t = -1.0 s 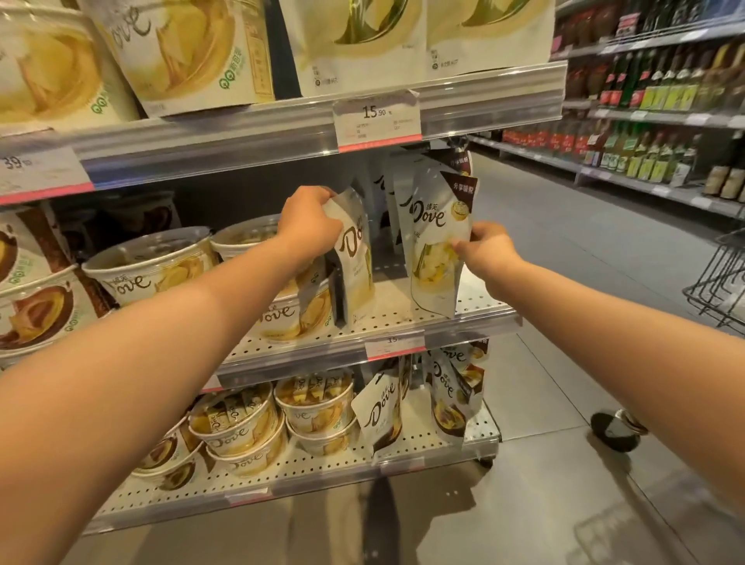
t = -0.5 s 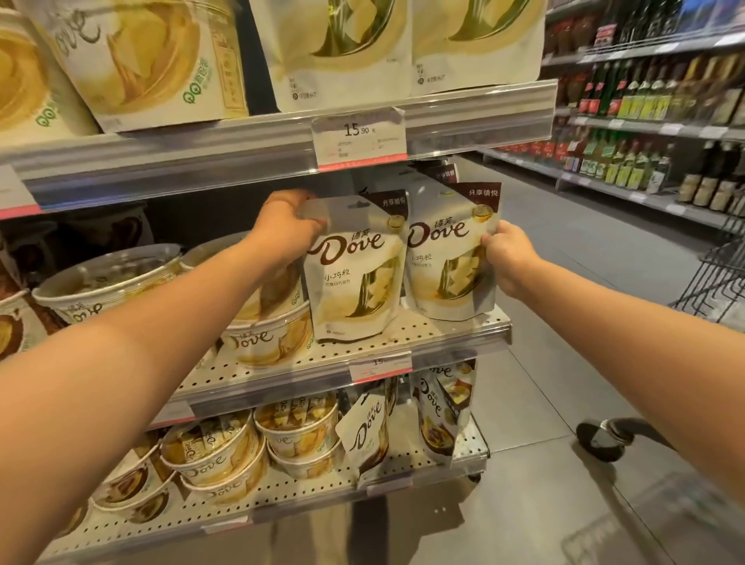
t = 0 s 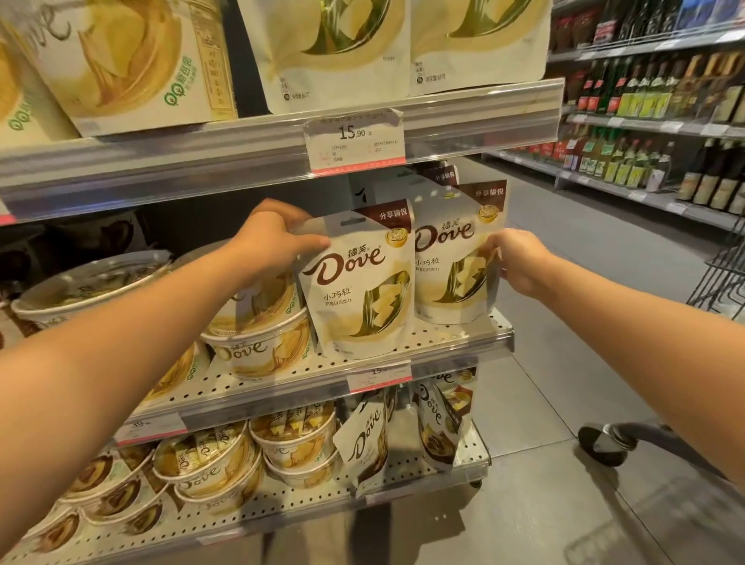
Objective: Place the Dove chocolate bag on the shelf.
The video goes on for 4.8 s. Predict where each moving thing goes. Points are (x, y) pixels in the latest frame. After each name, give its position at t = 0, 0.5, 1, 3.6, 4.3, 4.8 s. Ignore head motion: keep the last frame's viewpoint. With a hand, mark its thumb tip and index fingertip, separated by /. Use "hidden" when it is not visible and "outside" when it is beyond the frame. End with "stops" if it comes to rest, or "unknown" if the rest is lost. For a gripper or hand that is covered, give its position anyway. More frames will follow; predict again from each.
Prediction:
white and gold Dove chocolate bag: (362, 281) (361, 277) (352, 267) stops
white and brown Dove chocolate bag: (363, 440) (363, 440) (363, 440) (363, 440) (377, 445) (378, 445)
Dove chocolate pouch with brown corner: (460, 388) (460, 388) (460, 388) (434, 381) (427, 379) (427, 379)
left hand: (330, 234)/(310, 215) (325, 242)/(318, 199) (380, 368)/(374, 359) (370, 394)/(357, 391) (369, 414)/(356, 425) (369, 412)/(365, 405)
right hand: (487, 249)/(479, 241) (493, 242)/(492, 227) (464, 313)/(465, 319) (460, 363)/(464, 342) (443, 394)/(444, 390) (443, 387)/(446, 390)

